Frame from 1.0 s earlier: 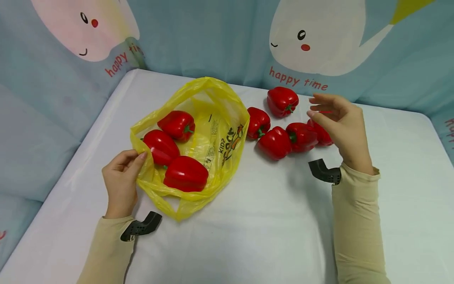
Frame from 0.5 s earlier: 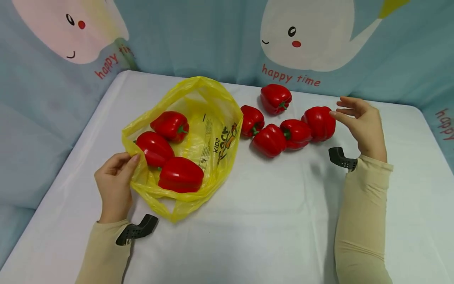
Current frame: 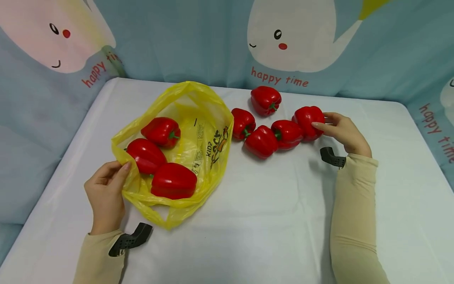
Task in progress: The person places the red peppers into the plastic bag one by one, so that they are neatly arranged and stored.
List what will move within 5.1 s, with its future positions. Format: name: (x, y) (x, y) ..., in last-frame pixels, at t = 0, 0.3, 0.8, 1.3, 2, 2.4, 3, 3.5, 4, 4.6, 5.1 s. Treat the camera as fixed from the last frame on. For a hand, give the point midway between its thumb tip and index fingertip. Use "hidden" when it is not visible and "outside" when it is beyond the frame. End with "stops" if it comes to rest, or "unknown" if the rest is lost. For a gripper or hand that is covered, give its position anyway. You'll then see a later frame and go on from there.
red bell pepper: (309, 123) (309, 123) (309, 123) (309, 122) (309, 120) (311, 117) (312, 113) (308, 107) (284, 107) (250, 122) (205, 127)
right hand: (316, 117) (314, 118) (313, 120) (310, 120) (310, 118) (313, 116) (314, 110) (309, 104) (286, 104) (252, 121) (207, 127)

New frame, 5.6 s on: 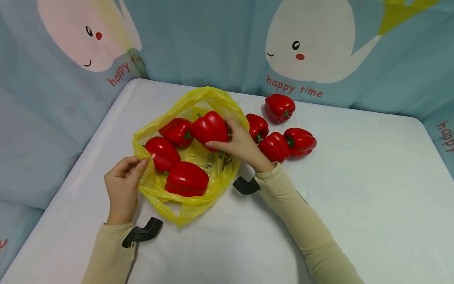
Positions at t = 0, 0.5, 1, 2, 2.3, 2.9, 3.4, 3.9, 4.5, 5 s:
red bell pepper: (210, 130) (211, 130) (208, 129) (200, 113) stops
right hand: (208, 130) (213, 133) (212, 144) (201, 132) (198, 128) (220, 134) (257, 136) (278, 128) (290, 127) (297, 130)

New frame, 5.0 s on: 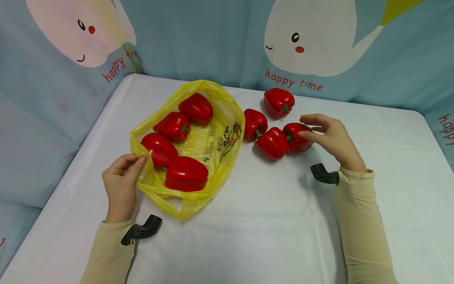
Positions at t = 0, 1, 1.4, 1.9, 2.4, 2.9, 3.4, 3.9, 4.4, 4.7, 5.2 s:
red bell pepper: (298, 137) (297, 134) (296, 132) (297, 131) (298, 130) (299, 127) (300, 124) (299, 123) (297, 122) (292, 123) (289, 125)
right hand: (297, 125) (295, 132) (293, 132) (293, 132) (295, 131) (297, 128) (298, 125) (299, 122) (297, 122) (292, 123) (288, 126)

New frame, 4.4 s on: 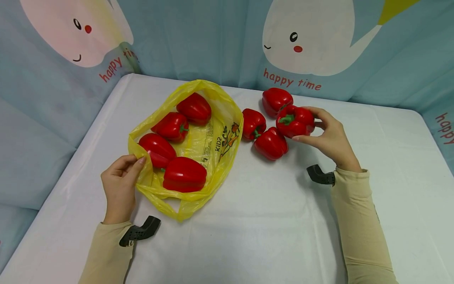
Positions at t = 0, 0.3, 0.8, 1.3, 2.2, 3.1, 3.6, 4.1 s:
red bell pepper: (295, 122) (291, 123) (287, 124) (286, 125) (232, 128) (208, 146) (199, 144) (192, 148)
right hand: (295, 121) (290, 123) (286, 125) (285, 127) (233, 130) (203, 145) (204, 147) (200, 153)

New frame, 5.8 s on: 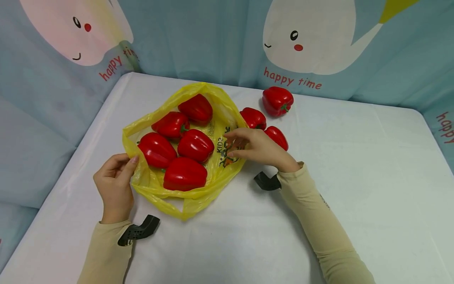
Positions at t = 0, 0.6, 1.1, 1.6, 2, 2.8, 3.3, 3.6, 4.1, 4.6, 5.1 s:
red bell pepper: (276, 139) (276, 139) (276, 139) (276, 139) (271, 143) (271, 142) (271, 141) (273, 137) (274, 129) (253, 127) (228, 132)
right hand: (222, 147) (248, 121) (262, 120) (264, 128) (262, 133) (265, 144) (265, 143) (267, 138) (268, 129) (247, 125) (222, 130)

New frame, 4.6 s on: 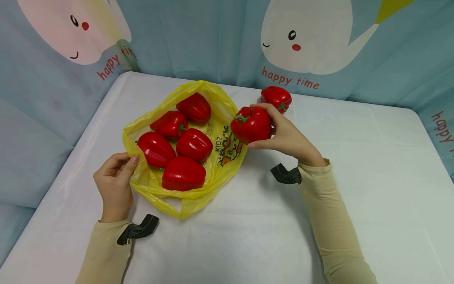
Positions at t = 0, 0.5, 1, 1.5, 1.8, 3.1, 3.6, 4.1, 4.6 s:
red bell pepper: (252, 125) (226, 131) (224, 135) (224, 140) (222, 137) (219, 133) (212, 128) stops
right hand: (245, 124) (221, 129) (218, 132) (221, 138) (219, 135) (226, 139) (219, 139) (221, 137) (233, 126)

